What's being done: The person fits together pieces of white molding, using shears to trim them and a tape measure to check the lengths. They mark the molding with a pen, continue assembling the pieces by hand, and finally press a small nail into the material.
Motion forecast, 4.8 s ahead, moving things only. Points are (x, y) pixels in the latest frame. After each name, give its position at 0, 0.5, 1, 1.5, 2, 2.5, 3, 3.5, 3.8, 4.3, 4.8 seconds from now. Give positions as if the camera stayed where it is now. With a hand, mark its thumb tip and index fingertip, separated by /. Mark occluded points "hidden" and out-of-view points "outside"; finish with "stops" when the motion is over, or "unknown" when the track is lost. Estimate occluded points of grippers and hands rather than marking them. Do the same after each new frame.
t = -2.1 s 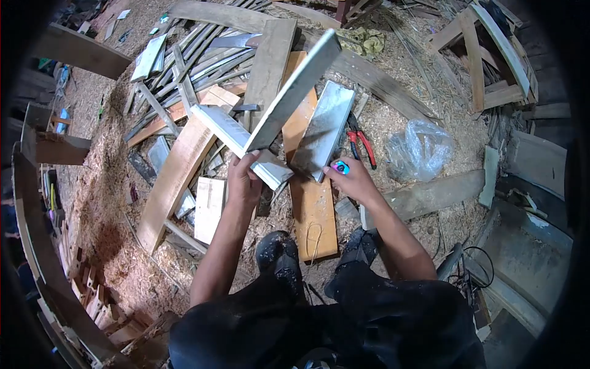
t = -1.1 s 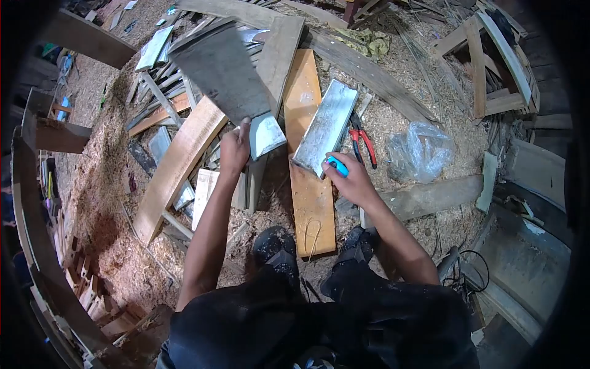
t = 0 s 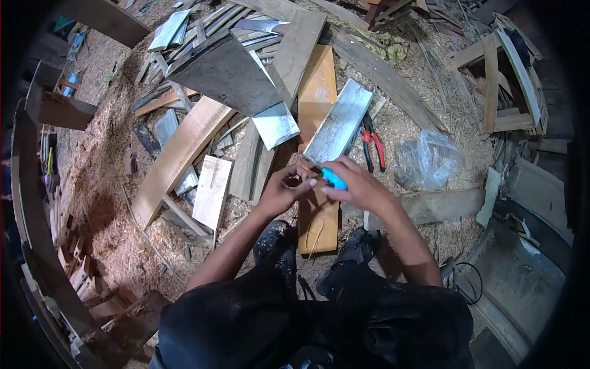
L-shaped white molding assembly: (242, 92) (242, 92) (242, 92) (242, 92) (244, 86) (257, 99) (267, 132) (262, 133) (260, 133) stops
pink and blue tape measure: (334, 179) (360, 133) (353, 119) (351, 123) (359, 128) (365, 161) (330, 178) (319, 172) (313, 168) (304, 163) (304, 162)
left hand: (312, 181)/(309, 181) (309, 168)/(305, 169) (309, 156)/(301, 157) (294, 158)/(289, 166) (228, 82)/(262, 89) (260, 114)/(263, 103) (272, 140)/(269, 128) (266, 141)/(276, 135) (265, 149)/(281, 143) (267, 148)/(274, 141) (273, 147)/(276, 143)
right hand: (327, 190)/(326, 166) (356, 140)/(354, 131) (347, 128)/(347, 118) (345, 131)/(347, 121) (347, 135)/(348, 125) (363, 133)/(357, 138) (316, 158)/(320, 163) (290, 141)/(300, 144) (287, 143)/(295, 143) (285, 146)/(298, 143) (282, 145)/(295, 136)

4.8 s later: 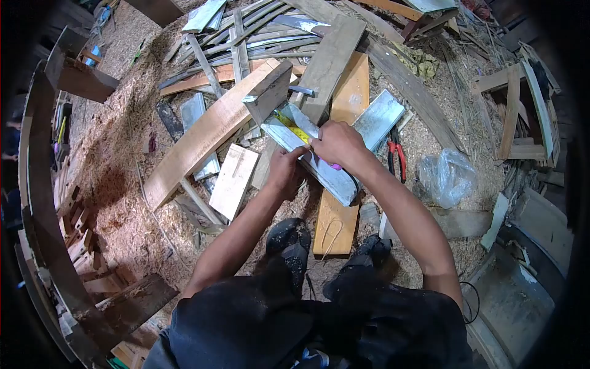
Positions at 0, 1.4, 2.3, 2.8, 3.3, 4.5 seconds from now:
pink and blue tape measure: (333, 163) (320, 160) (322, 158) (324, 153) (323, 151) (329, 157)
left hand: (305, 145)/(308, 141) (300, 142)/(304, 139) (298, 140)/(303, 139) (286, 161)/(275, 160) (294, 150)/(285, 146) (288, 151)/(293, 158)
right hand: (315, 144)/(326, 137) (318, 160)/(311, 136) (318, 161)/(313, 143) (317, 161)/(313, 145) (318, 161)/(312, 145) (321, 156)/(318, 141)

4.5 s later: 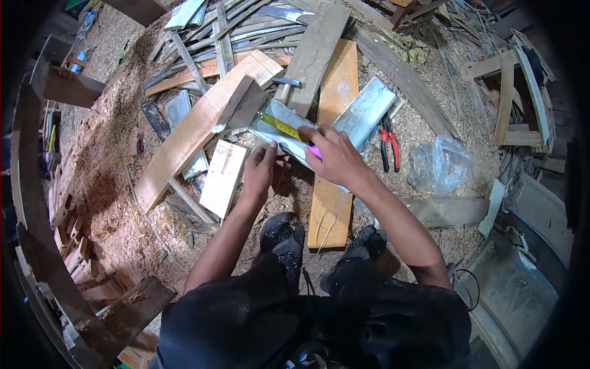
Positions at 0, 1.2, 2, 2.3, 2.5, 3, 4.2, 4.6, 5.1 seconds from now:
L-shaped white molding assembly: (272, 126) (288, 118) (288, 118) (278, 123) (276, 125) (292, 124) (306, 118) (308, 112) (307, 114)
short white molding board: (363, 114) (363, 114) (369, 110) (369, 111) (393, 96) (396, 101) (394, 97) (393, 93) (388, 84)
pink and blue tape measure: (316, 150) (334, 126) (402, 162) stops
left hand: (275, 144)/(282, 151) (287, 123)/(287, 123) (286, 125)/(287, 115) (273, 130)/(274, 117) (272, 129)/(272, 117) (300, 133)/(307, 125) (307, 119)/(322, 115) (314, 118)/(321, 108) (330, 134)/(325, 111)
right hand: (310, 148)/(306, 132) (322, 127)/(324, 112) (354, 126)/(384, 115) (367, 111)/(366, 110) (394, 98)/(394, 95) (377, 101)/(377, 86) (368, 94)/(387, 82) (361, 98)/(378, 83) (352, 92)/(376, 72)

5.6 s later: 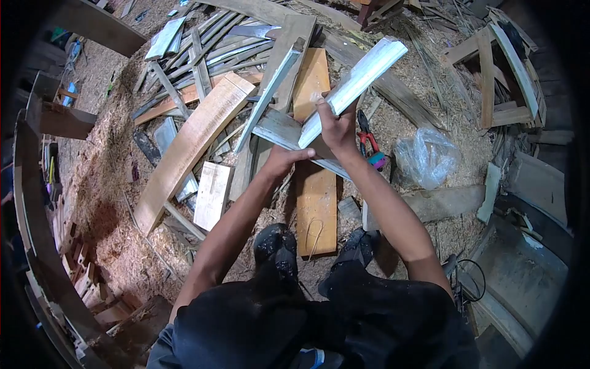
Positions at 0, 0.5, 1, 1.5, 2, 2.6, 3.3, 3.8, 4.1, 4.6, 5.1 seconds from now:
L-shaped white molding assembly: (279, 130) (279, 129) (277, 129) (257, 133) (252, 133) (247, 72) (298, 43) (343, 48) (347, 49) (348, 61) (347, 96)
short white molding board: (353, 90) (348, 84) (345, 81) (309, 60) (292, 54) (323, 93) (315, 113) (310, 119) (313, 119) (314, 127) (305, 170)
left hand: (313, 151)/(301, 122) (310, 144)/(305, 127) (309, 141)/(303, 124) (284, 131)/(296, 126) (279, 134)/(284, 123) (272, 115)/(245, 74) (306, 92)/(267, 80) (333, 104)/(298, 49) (340, 99)/(309, 39) (332, 99)/(305, 49) (341, 127)/(342, 70)
right hand: (318, 106)/(339, 82) (306, 115)/(325, 93) (300, 118)/(332, 85) (289, 107)/(319, 69) (334, 169)/(341, 153) (329, 82)/(322, 80) (314, 134)/(330, 129) (306, 119)/(310, 116) (309, 118)/(314, 116) (325, 156)/(332, 136) (355, 113)/(312, 27)

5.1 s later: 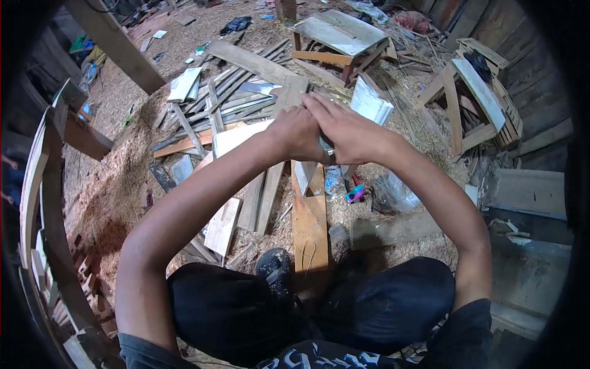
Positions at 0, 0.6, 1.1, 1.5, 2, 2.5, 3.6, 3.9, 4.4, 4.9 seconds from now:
L-shaped white molding assembly: (327, 138) (304, 149) (329, 138) (359, 139) (353, 151) (338, 145) (330, 153) (338, 154) (328, 156) (331, 158)
short white molding board: (305, 173) (305, 173) (319, 170) (287, 149) (212, 144) (266, 170) (245, 96) (273, 118) (275, 109) (277, 119)
left hand: (325, 158)/(325, 122) (217, 128)/(217, 129) (305, 176)/(320, 180) (274, 148)/(282, 146) (172, 139)/(192, 119) (251, 151)/(270, 142) (196, 66)/(233, 60) (235, 90)/(262, 87) (308, 102)/(272, 96) (313, 118)/(281, 112)
right hand: (333, 148)/(306, 97) (340, 164)/(300, 123) (339, 177)/(335, 111) (342, 153)/(351, 131) (341, 151)/(356, 136) (328, 146)/(331, 132) (308, 162)/(317, 148) (297, 181)/(306, 161) (300, 169)/(306, 158) (307, 169)/(309, 160)

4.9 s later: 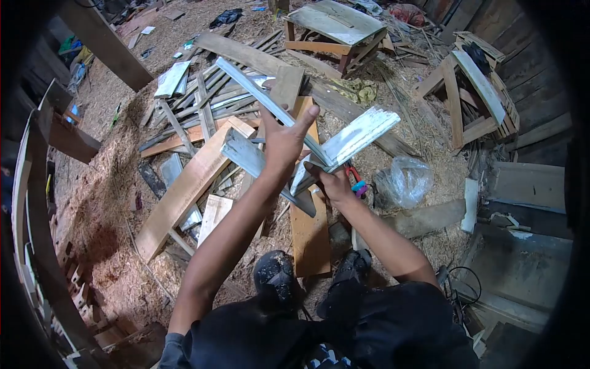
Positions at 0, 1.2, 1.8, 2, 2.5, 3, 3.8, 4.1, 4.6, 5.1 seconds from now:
L-shaped white molding assembly: (334, 153) (326, 75) (314, 111) (314, 118) (317, 122) (314, 123) (307, 119) (305, 116) (300, 126) (306, 115)
short white molding board: (274, 110) (291, 115) (310, 152) (309, 171) (315, 176) (313, 178) (312, 176) (313, 175) (315, 167) (315, 167)
left hand: (314, 109)/(277, 102) (295, 102)/(307, 99) (283, 151)/(306, 168) (327, 160)/(303, 118) (326, 156)/(327, 139) (326, 157)/(328, 144) (336, 155)/(335, 144) (332, 155)/(335, 143) (300, 135)/(308, 110) (304, 124)/(322, 115)
right hand: (307, 165)/(309, 155) (322, 117)/(340, 64) (325, 147)/(331, 103) (328, 154)/(327, 109) (312, 159)/(314, 92) (313, 152)/(314, 91) (305, 152)/(310, 87) (297, 148)/(305, 85) (301, 118)/(301, 96) (308, 134)/(299, 105)

